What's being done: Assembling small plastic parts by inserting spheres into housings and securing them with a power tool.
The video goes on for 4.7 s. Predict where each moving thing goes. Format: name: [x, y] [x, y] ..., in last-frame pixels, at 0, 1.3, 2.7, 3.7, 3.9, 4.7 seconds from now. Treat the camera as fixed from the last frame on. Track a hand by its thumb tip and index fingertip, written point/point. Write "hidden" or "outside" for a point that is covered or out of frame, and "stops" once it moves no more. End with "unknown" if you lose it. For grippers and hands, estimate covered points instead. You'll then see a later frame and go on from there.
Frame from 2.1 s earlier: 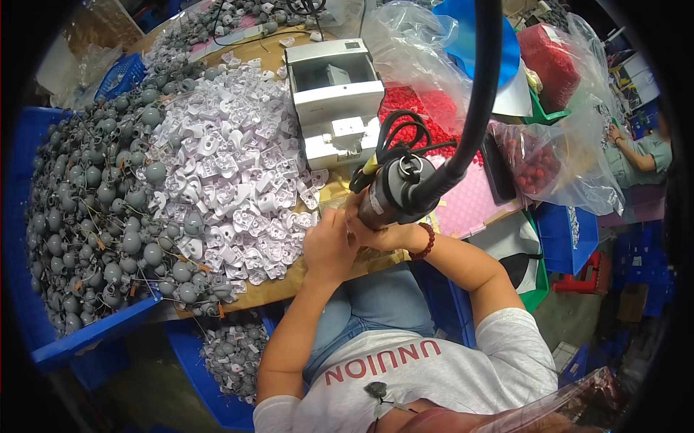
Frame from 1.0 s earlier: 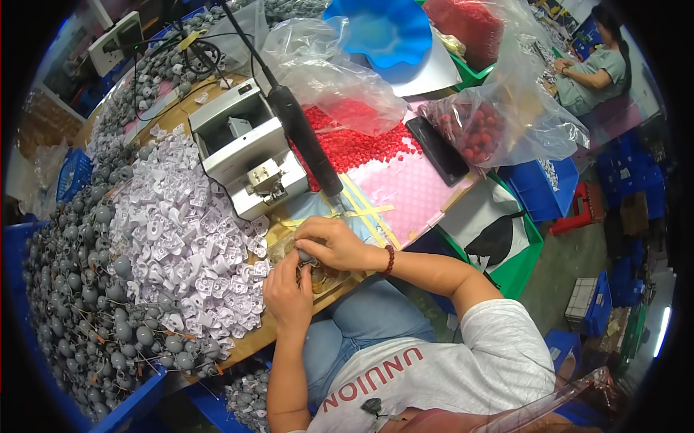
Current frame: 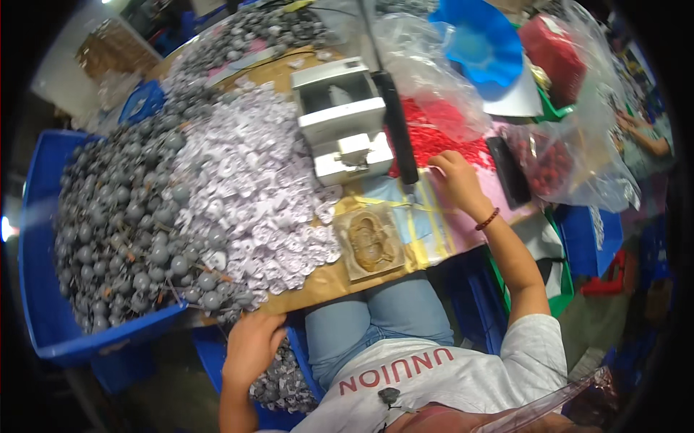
grey plastic sphere with wire: hidden hidden [265, 235] [351, 282] [356, 282] [373, 245]
left hand: [282, 333]/[281, 320] [373, 245]/[368, 230] [269, 250]/[261, 208] [358, 292]/[365, 280] [363, 292]/[371, 281] [367, 261]/[369, 237]
right hand: [434, 173]/[430, 166] [398, 219]/[395, 211] [399, 221]/[391, 203] [382, 243]/[370, 236] [383, 244]/[367, 237] [422, 229]/[408, 211]

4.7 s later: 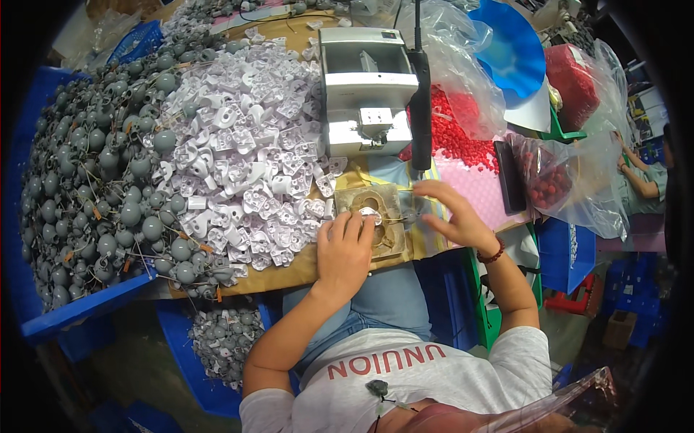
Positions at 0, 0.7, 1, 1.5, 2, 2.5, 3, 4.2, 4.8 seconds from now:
black electric screwdriver: [420, 110] [420, 110] [420, 110] [420, 110] [504, 106] [390, 54] [424, 142] [380, 209] [443, 123]
grey plastic sphere with wire: [374, 228] [394, 195] [374, 205] hidden hidden hidden hidden hidden [370, 206]
left hand: [362, 244]/[370, 219] [362, 244]/[369, 220] [361, 243]/[368, 225] [368, 226]/[367, 205] [368, 225]/[368, 206] [370, 225]/[367, 205] [367, 224]/[365, 204] [372, 222]/[360, 198] [365, 224]/[362, 201]
right hand: [425, 219]/[415, 198] [391, 209]/[382, 191] [372, 217]/[379, 200] [390, 182]/[400, 153] [434, 111]/[470, 79] [356, 83]/[371, 56] [375, 181]/[395, 116] [353, 236]/[368, 175] [424, 140]/[440, 116]

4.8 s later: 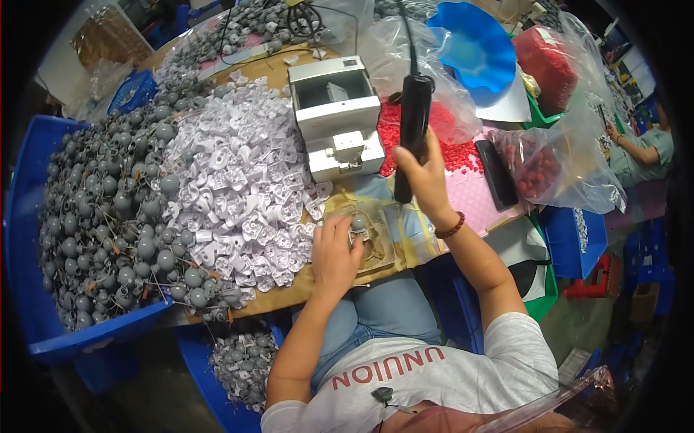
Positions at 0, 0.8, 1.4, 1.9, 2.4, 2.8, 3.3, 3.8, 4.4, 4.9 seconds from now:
black electric screwdriver: [412, 135] [392, 130] stops
grey plastic sphere with wire: [358, 223] [359, 227] [330, 295] hidden hidden hidden hidden hidden hidden hidden
grey plastic sphere with wire: hidden hidden hidden hidden hidden hidden hidden hidden [213, 281] [206, 211]
left hand: [356, 240]/[349, 220] [359, 244]/[353, 226] [326, 307]/[325, 285] [249, 250]/[249, 236] [252, 243]/[254, 231] [347, 249]/[348, 239] [360, 242]/[355, 220] [215, 284]/[207, 285] [223, 275]/[213, 274] [200, 213]/[192, 209]
right hand: [394, 155]/[407, 129] [356, 201]/[358, 201] [381, 202]/[371, 199] [424, 206]/[420, 201] [432, 202]/[429, 195] [411, 212]/[409, 207] [369, 237]/[367, 232] [372, 236]/[364, 227] [376, 234]/[367, 220] [330, 263]/[317, 256]

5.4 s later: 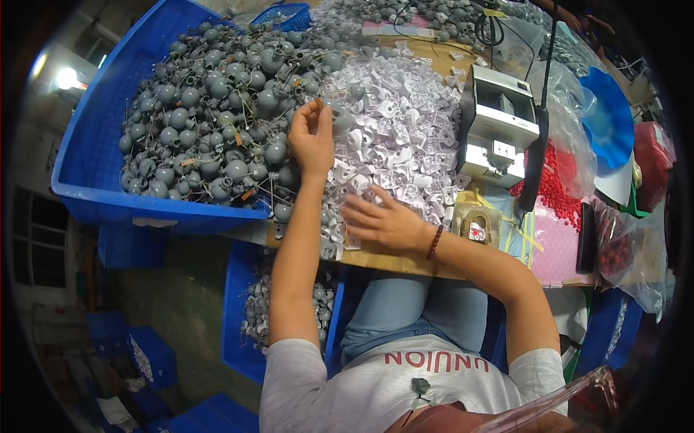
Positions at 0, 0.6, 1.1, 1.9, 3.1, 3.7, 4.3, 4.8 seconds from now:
grey plastic sphere with wire: [340, 119] [357, 82] [363, 83] [384, 154] [456, 248] [462, 254] [484, 235] [502, 218]
left hand: [329, 109]/[322, 105] [350, 73]/[338, 70] [356, 71]/[344, 68] [356, 106]/[392, 126] [465, 258]/[460, 236] [469, 260]/[464, 241] [462, 254]/[476, 236] [463, 248]/[473, 237]
right hand: [367, 233]/[350, 224] [383, 178]/[364, 163] [365, 274]/[357, 265] [386, 234]/[379, 227] [484, 249]/[479, 234] [481, 257]/[476, 240] [512, 250]/[511, 233] [501, 231]/[502, 210]

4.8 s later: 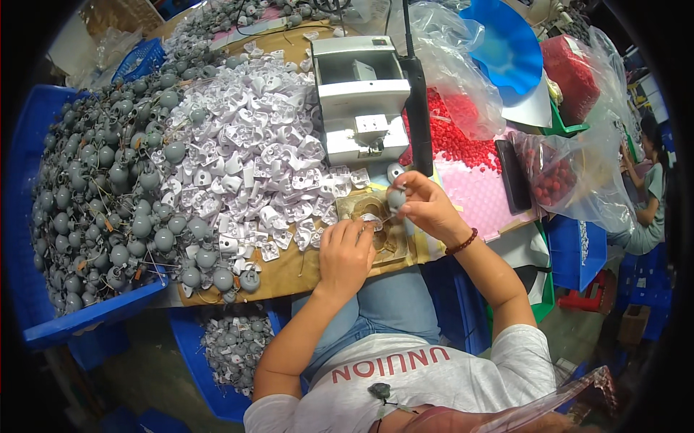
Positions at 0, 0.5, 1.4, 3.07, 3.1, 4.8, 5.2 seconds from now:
black electric screwdriver: [418, 116] [418, 116] [483, 68] [422, 197] [422, 196] [415, 110] [415, 110]
grey plastic sphere with wire: [396, 198] [374, 210] hidden hidden hidden [325, 290] hidden
left hand: [366, 243]/[371, 227] [368, 239]/[367, 227] [371, 232]/[369, 211] [371, 233]/[365, 217] [371, 233]/[365, 217] [318, 299]/[314, 284] [339, 244]/[340, 230]
right hand: [399, 212]/[394, 188] [376, 223]/[378, 197] [406, 101]/[435, 64] [360, 229]/[362, 196] [361, 229]/[363, 196] [393, 209]/[385, 216] [448, 162]/[446, 156]

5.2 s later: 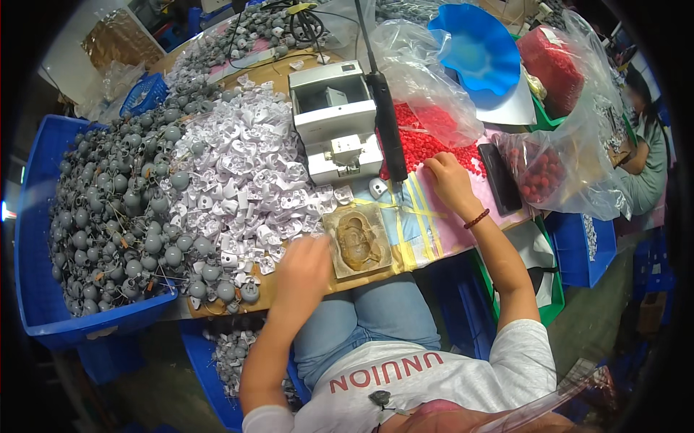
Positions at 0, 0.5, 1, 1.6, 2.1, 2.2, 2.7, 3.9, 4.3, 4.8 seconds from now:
white plastic housing: [377, 187] [369, 212] [360, 236] [360, 241] [357, 233] stops
grey plastic sphere with wire: [249, 291] [249, 291] [249, 291] [249, 291] [249, 291] hidden hidden [351, 267] [337, 265] [352, 270]
left hand: [324, 255]/[324, 242] [391, 193]/[390, 182] [362, 247]/[356, 233] [361, 248]/[356, 230] [297, 284]/[286, 272] [274, 285]/[261, 276] [269, 252]/[267, 250] [359, 270]/[353, 253] [343, 273]/[332, 252] [357, 275]/[351, 256]
right hand: [430, 172]/[428, 167] [430, 165]/[425, 159] [386, 226]/[386, 219] [368, 235]/[370, 229] [369, 241]/[361, 234] [370, 240]/[361, 231] [361, 242]/[350, 230] [373, 247]/[360, 236] stops

